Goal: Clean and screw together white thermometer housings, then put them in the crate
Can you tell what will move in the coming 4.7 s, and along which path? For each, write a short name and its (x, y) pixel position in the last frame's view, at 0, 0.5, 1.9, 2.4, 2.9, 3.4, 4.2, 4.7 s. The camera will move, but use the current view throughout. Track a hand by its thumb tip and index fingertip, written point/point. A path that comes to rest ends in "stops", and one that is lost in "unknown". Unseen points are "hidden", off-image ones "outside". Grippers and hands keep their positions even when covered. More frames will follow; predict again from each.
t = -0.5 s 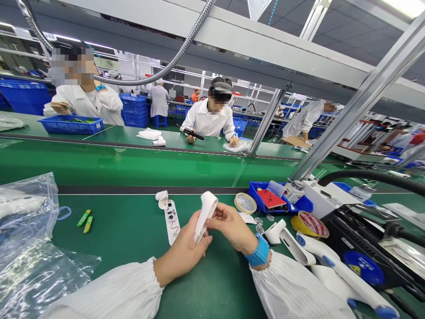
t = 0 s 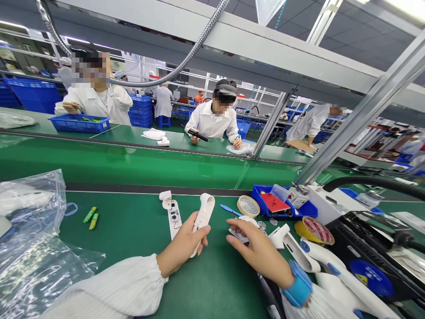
white thermometer housing shell: (202, 222) (209, 238) (206, 249) stops
white thermometer half with circuit board and wired head: (174, 218) (174, 218) (176, 258) (176, 255) (176, 256) (177, 256) (180, 252) (179, 253)
black electric screwdriver: (267, 295) (260, 257) (221, 177) (199, 179) (199, 178) (193, 176) (214, 172) (209, 176)
left hand: (210, 223)/(210, 220) (207, 238)/(209, 219) (188, 215)/(194, 218) (187, 215)/(193, 216) (187, 215)/(193, 215) (187, 216)/(194, 216) (191, 216)/(193, 217) (191, 217)/(193, 222)
right hand: (230, 236)/(226, 222) (262, 263)/(247, 242) (246, 175)/(225, 163) (222, 182)/(205, 173) (220, 183)/(203, 174) (212, 182)/(195, 173) (244, 174)/(216, 167) (233, 182)/(209, 172)

